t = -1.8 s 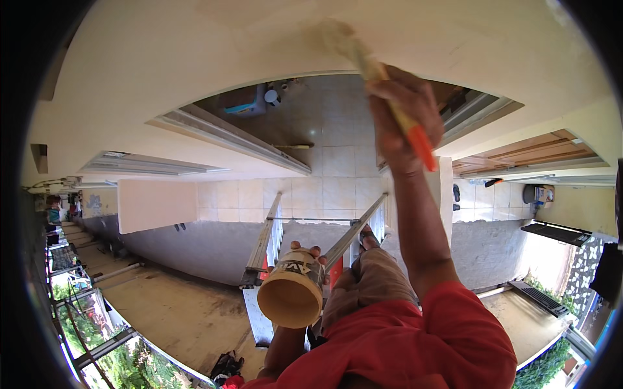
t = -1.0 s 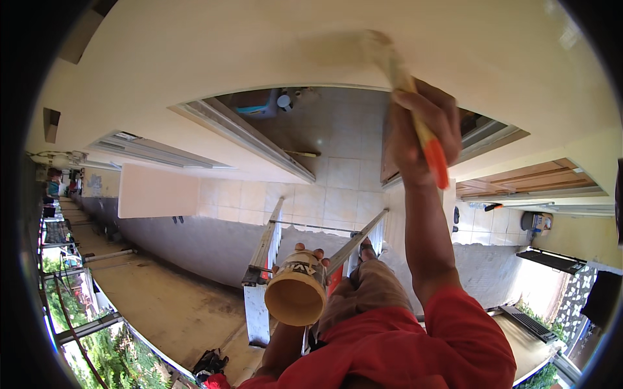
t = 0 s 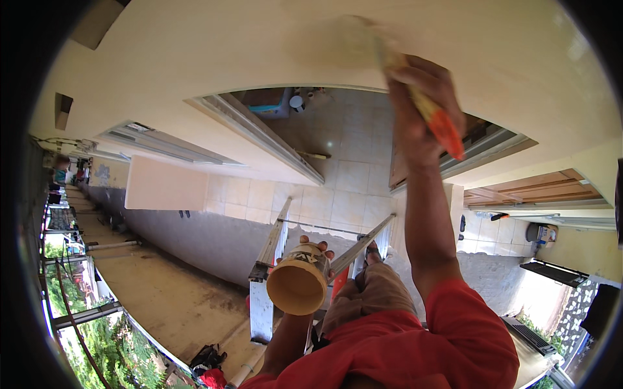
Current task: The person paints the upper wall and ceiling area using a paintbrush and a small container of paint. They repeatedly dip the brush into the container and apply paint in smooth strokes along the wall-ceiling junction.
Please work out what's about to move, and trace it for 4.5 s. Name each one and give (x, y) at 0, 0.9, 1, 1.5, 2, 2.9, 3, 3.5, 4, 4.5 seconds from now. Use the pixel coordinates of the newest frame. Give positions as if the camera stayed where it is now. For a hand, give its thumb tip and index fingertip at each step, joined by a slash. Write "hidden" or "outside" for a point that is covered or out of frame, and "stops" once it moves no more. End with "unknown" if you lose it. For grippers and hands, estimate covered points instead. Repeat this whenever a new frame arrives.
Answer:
paintbrush with orange-tipped handle: (405, 80) (510, 120) (540, 145) (427, 101) (504, 147) (512, 149) (477, 146) (565, 181) (557, 168) (545, 165)
small paint container: (300, 280) (299, 281) (298, 280) (292, 278) (292, 280) (291, 278) (291, 278) (291, 277) (291, 272) (287, 270)
left hand: (277, 265)/(304, 239) (280, 259)/(306, 241) (282, 258)/(308, 240) (281, 260)/(302, 236) (280, 261)/(303, 236) (282, 258)/(304, 235) (281, 258)/(302, 235) (281, 256)/(302, 236) (280, 257)/(307, 235) (284, 249)/(302, 233)
right hand: (387, 78)/(393, 72) (505, 122)/(514, 123) (536, 145)/(542, 146) (408, 110)/(419, 102) (488, 140)/(496, 138) (500, 142)/(506, 139) (470, 143)/(475, 141) (562, 175)/(565, 175) (551, 163)/(556, 164) (537, 161)/(543, 163)

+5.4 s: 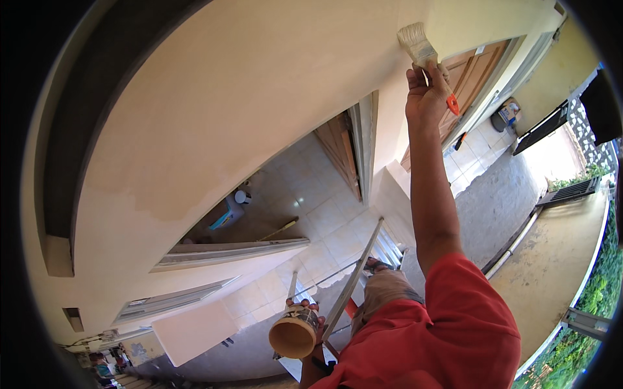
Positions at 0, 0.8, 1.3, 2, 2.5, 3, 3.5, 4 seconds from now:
paintbrush with orange-tipped handle: (430, 66) (423, 114) (433, 76) (450, 32) outside outside (440, 63) (421, 116)
right hand: (433, 65)/(435, 65) (422, 111)/(427, 110) (426, 69)/(428, 67) (441, 23)/(446, 22) outside outside (442, 62)/(445, 59) (420, 115)/(425, 114)

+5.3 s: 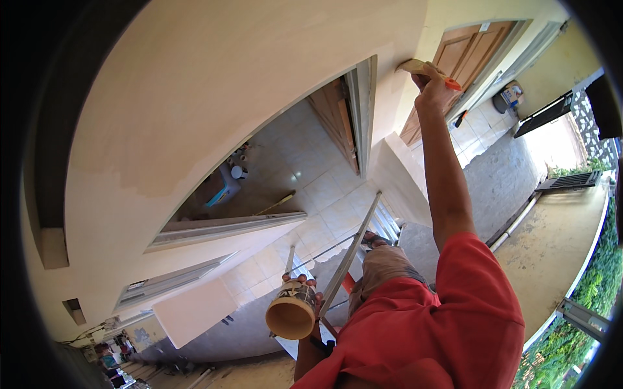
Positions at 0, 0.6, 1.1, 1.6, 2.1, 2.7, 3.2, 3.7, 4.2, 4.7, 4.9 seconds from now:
paintbrush with orange-tipped handle: (429, 73) (430, 62) (408, 92) (403, 102) (430, 54) (409, 114) (451, 27) (377, 81) (399, 68) (388, 94) (388, 107)
right hand: (424, 65)/(427, 64) (436, 63)/(436, 58) (409, 92)/(410, 87) (399, 96)/(402, 93) (424, 46)/(431, 45) (408, 110)/(411, 106) (450, 26)/(449, 19) (364, 84)/(364, 77) (395, 73)/(395, 69) (382, 101)/(378, 97) (385, 116)/(381, 111)

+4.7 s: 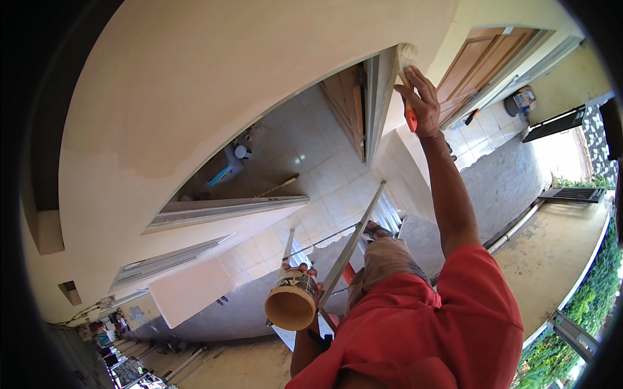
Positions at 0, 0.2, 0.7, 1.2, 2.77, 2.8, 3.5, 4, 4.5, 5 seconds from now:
paintbrush with orange-tipped handle: (408, 86) (406, 98) (426, 78) (291, 127) outside outside (153, 83) (132, 157) outside outside
small paint container: (292, 301) (292, 302) (293, 301) (289, 296) (294, 292) (293, 291) stops
right hand: (400, 92)/(398, 87) (402, 108)/(399, 102) (423, 69)/(424, 68) (296, 124)/(281, 120) (292, 8)/outside outside (164, 103)/(132, 102) (137, 172)/(120, 175) (221, 7)/outside outside

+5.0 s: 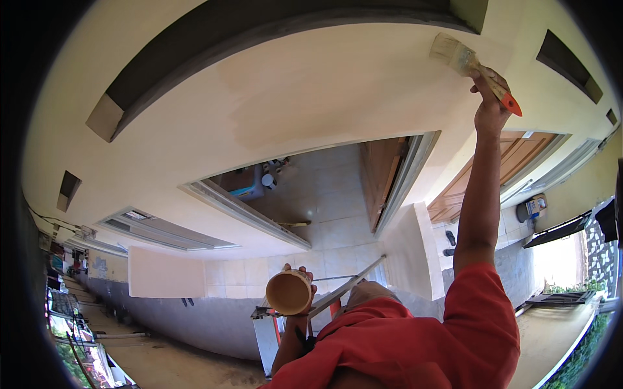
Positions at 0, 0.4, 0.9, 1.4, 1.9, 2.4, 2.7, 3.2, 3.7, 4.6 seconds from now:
paintbrush with orange-tipped handle: (477, 70) (515, 91) (483, 64) (524, 114) (461, 179) (482, 101) (456, 93) (487, 103) (439, 106) (468, 81)
left hand: (274, 282)/(287, 267) (275, 284)/(288, 266) (271, 296)/(286, 265) (272, 289)/(287, 265) (270, 293)/(287, 265) (273, 304)/(289, 264) (273, 308)/(288, 266) (274, 285)/(288, 265) stops
right hand: (477, 73)/(479, 68) (515, 89)/(518, 86) (482, 64)/(486, 60) (535, 115)/(531, 110) (474, 173)/(464, 173) (473, 93)/(486, 88) (440, 82)/(453, 79) (482, 93)/(488, 85) (429, 103)/(434, 91) (456, 74)/(462, 67)

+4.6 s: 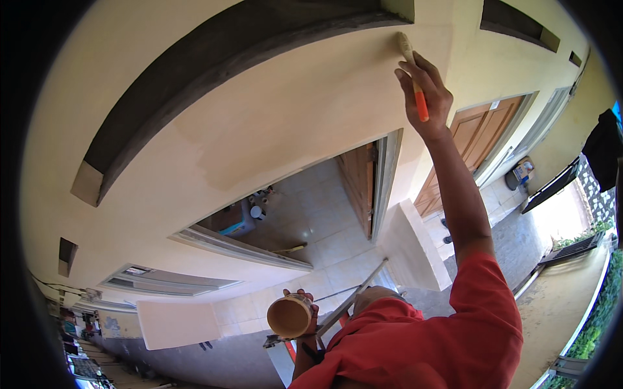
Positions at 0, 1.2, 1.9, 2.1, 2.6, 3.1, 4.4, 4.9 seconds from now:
paintbrush with orange-tipped handle: (413, 74) (431, 87) (289, 177) (341, 129) (414, 96) (330, 109) (396, 87) (368, 139)
right hand: (399, 70)/(403, 62) (421, 83)/(425, 75) (283, 186)/(278, 177) (332, 137)/(332, 127) (404, 94)/(407, 87) (320, 115)/(319, 106) (385, 89)/(383, 79) (364, 144)/(360, 136)

